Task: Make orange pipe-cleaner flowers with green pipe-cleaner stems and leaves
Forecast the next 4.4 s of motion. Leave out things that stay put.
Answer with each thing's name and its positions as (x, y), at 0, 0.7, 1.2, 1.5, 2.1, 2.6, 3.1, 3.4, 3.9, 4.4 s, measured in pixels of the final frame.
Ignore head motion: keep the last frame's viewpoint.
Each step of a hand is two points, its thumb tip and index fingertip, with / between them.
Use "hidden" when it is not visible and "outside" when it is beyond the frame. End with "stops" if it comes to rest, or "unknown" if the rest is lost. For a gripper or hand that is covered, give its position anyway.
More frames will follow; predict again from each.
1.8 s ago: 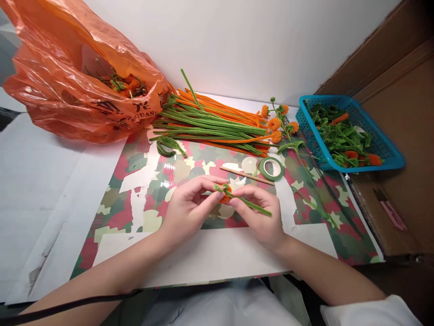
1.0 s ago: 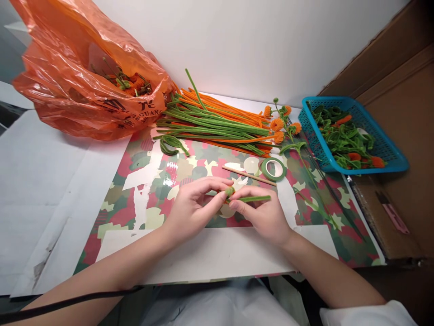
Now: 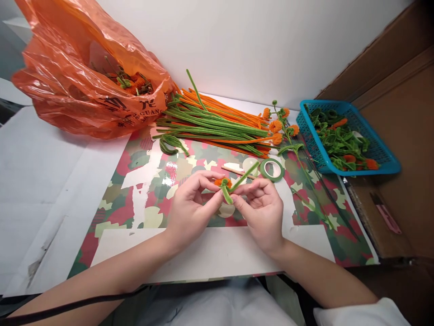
left hand: (225, 191)/(219, 197) (228, 195)/(225, 201) (231, 197)/(228, 193) (226, 185)/(215, 195) (227, 188)/(217, 201) (225, 181)/(220, 187) (223, 190)/(217, 201) (226, 194)/(222, 205) (228, 182)/(221, 191) (236, 197)/(235, 191)
right hand: (230, 196)/(250, 191) (235, 194)/(230, 195) (237, 196)/(229, 196) (234, 195)/(231, 194) (230, 199)/(234, 195) (232, 195)/(225, 195) (227, 195)/(229, 203) (233, 195)/(234, 203) (228, 193)/(231, 189) (234, 190)/(231, 182)

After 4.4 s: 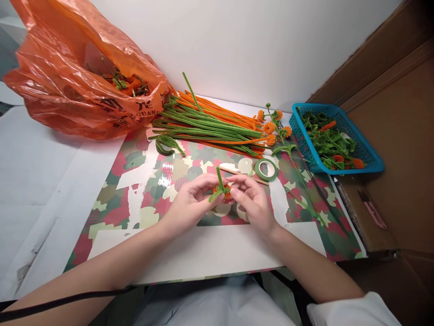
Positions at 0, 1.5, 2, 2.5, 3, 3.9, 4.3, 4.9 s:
orange pipe-cleaner flower with green stem: (222, 190) (225, 191) (224, 190) (226, 190) (223, 190) (224, 202) (223, 199) (226, 196)
left hand: (231, 195)/(231, 189) (225, 199)/(221, 193) (228, 191)/(226, 195) (220, 196)/(223, 198) (217, 195)/(220, 199) (229, 198)/(223, 200) (225, 196)/(220, 197) (229, 198)/(224, 196)
right hand: (230, 189)/(227, 181) (234, 192)/(229, 193) (232, 192)/(227, 193) (233, 188)/(230, 192) (230, 191)/(229, 194) (228, 193)/(222, 189) (232, 191)/(232, 197) (235, 187)/(234, 194)

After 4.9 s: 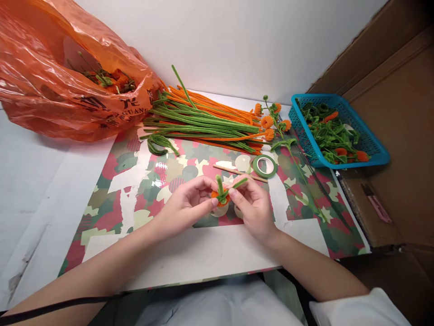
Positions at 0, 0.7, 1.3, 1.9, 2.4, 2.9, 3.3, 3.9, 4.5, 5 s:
left hand: (224, 200)/(219, 197) (221, 204)/(221, 201) (215, 198)/(218, 197) (219, 201)/(211, 207) (215, 202)/(207, 210) (213, 202)/(211, 203) (211, 204)/(207, 208) (211, 202)/(203, 211) (224, 202)/(219, 191) (223, 196)/(220, 193)
right hand: (230, 187)/(229, 194) (229, 190)/(228, 195) (225, 192)/(228, 195) (223, 198)/(223, 200) (221, 202)/(218, 207) (220, 195)/(222, 198) (219, 200)/(218, 202) (217, 204)/(216, 209) (223, 195)/(223, 199) (222, 197)/(219, 198)

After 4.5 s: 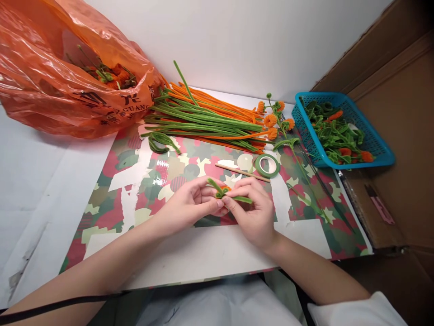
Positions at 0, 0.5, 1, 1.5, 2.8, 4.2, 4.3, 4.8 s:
orange pipe-cleaner flower with green stem: (222, 193) (221, 193) (219, 204) (220, 209) (223, 202) (225, 199) stops
left hand: (227, 202)/(222, 190) (226, 196)/(223, 193) (222, 200)/(225, 203) (222, 209)/(218, 213) (226, 208)/(218, 205) (225, 206)/(219, 204) (225, 207)/(219, 206) (223, 209)/(219, 206)
right hand: (225, 195)/(226, 198) (224, 196)/(222, 197) (226, 204)/(224, 208) (226, 208)/(225, 213) (229, 196)/(229, 204) (232, 196)/(235, 202) (232, 198)/(234, 205) (232, 204)/(231, 206)

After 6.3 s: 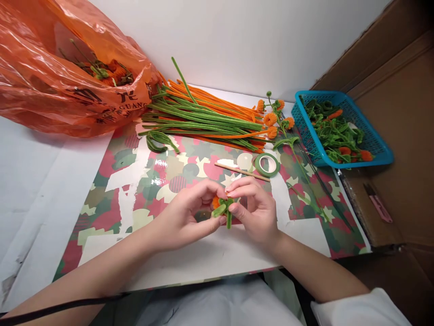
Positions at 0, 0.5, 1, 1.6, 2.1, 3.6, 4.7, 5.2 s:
orange pipe-cleaner flower with green stem: (222, 205) (220, 203) (219, 192) (220, 191) (217, 203) (220, 203) (225, 195) (219, 201)
left hand: (225, 216)/(227, 208) (231, 226)/(223, 204) (219, 196)/(218, 194) (222, 197)/(223, 195) (219, 205)/(215, 206) (216, 202)/(218, 208) (214, 201)/(224, 205) (223, 194)/(215, 202)
right hand: (229, 206)/(228, 200) (228, 201)/(228, 204) (222, 198)/(224, 197) (231, 194)/(223, 201) (227, 202)/(221, 207) (231, 201)/(221, 208) (223, 195)/(229, 203) (233, 194)/(223, 197)

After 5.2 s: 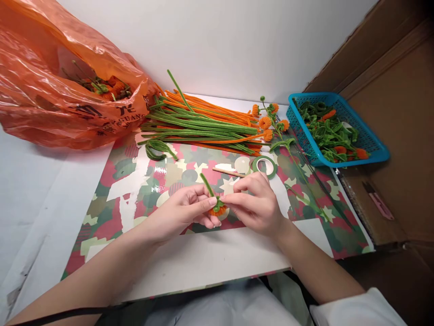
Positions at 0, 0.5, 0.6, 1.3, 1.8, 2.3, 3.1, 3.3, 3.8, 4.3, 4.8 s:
orange pipe-cleaner flower with green stem: (218, 206) (219, 197) (219, 198) (219, 194) (219, 197) (220, 200) (223, 213) (223, 212) (221, 209) (219, 198) (221, 198)
left hand: (221, 198)/(214, 207) (218, 203)/(218, 207) (214, 204)/(216, 207) (214, 198)/(215, 202) (224, 202)/(222, 203) (227, 206)/(220, 200) (226, 209)/(228, 214) (224, 207)/(226, 214) (226, 207)/(229, 207) (220, 200)/(221, 196) (218, 206)/(221, 198)
right hand: (230, 199)/(221, 202) (229, 199)/(226, 206) (227, 200)/(226, 206) (226, 198)/(226, 200) (225, 200)/(224, 202) (224, 204)/(222, 190) (224, 210)/(225, 220) (225, 207)/(226, 214) (224, 207)/(225, 209) (219, 206)/(225, 199) (228, 200)/(226, 199)

